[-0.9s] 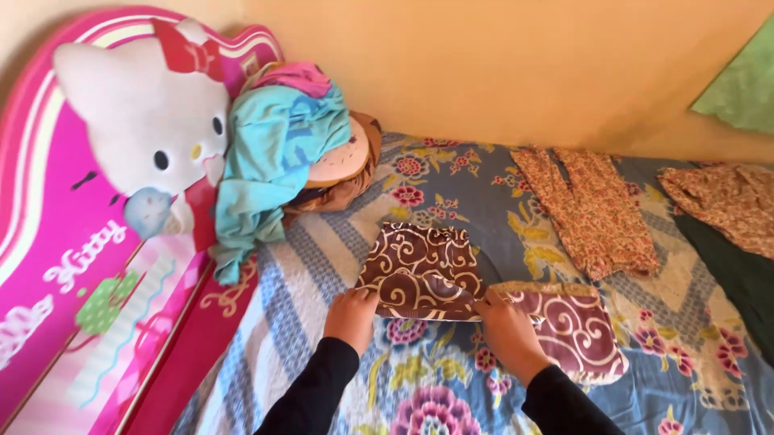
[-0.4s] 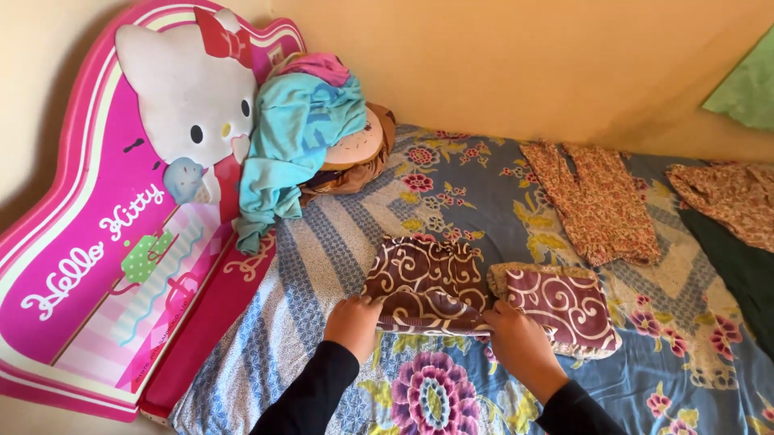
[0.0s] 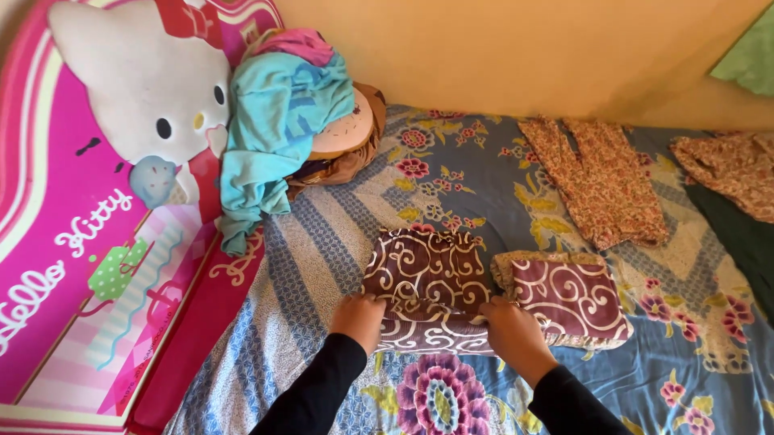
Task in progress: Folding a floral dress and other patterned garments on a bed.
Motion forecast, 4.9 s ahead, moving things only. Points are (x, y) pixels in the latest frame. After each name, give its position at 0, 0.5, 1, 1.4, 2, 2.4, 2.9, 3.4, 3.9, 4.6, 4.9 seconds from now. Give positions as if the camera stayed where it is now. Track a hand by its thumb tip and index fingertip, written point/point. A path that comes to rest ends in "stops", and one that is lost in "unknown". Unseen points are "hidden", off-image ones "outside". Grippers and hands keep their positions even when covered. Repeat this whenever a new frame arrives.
maroon garment with cream swirls: (428, 292) (431, 301) (430, 308) (428, 296) (428, 291) (429, 294) (433, 295) (432, 297) (431, 298) (433, 292) (430, 310)
left hand: (374, 321)/(377, 316) (382, 299)/(384, 293) (387, 303)/(384, 295) (395, 294)/(395, 277) (428, 326)/(422, 298) (428, 330)/(422, 301) (432, 330)/(426, 299) (430, 332)/(425, 300) (408, 368)/(413, 343) (395, 340)/(403, 330) (397, 325)/(406, 315)
right hand: (500, 324)/(484, 322) (480, 302)/(474, 300) (473, 305)/(469, 300) (467, 306)/(464, 280) (444, 323)/(446, 301) (434, 324)/(440, 298) (436, 323)/(442, 298) (433, 325)/(440, 299) (464, 358)/(459, 331) (485, 351)/(479, 339) (492, 344)/(489, 333)

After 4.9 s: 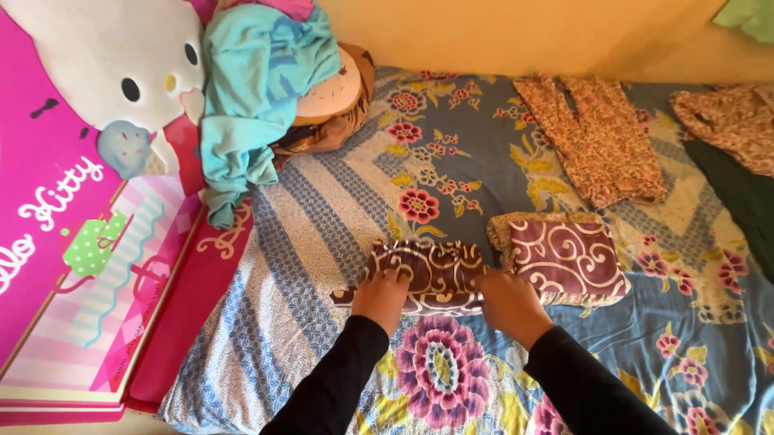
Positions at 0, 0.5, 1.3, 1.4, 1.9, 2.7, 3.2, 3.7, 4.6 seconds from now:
maroon garment with cream swirls: (426, 278) (427, 283) (431, 299) (428, 298) (426, 282) (427, 288) (427, 283) (430, 286) (431, 277)
left hand: (392, 293)/(400, 284) (396, 276)/(399, 275) (398, 280)/(399, 258) (397, 279)/(399, 259) (402, 263)/(406, 243) (430, 287)/(416, 254) (430, 283)/(417, 251) (432, 287)/(420, 256) (401, 306)/(406, 298)
right hand: (489, 310)/(486, 298) (488, 299)/(486, 288) (468, 270)/(466, 261) (465, 267)/(464, 260) (463, 255)/(459, 237) (433, 280)/(440, 253) (433, 278)/(442, 250) (436, 281)/(445, 256) (467, 300)/(460, 297)

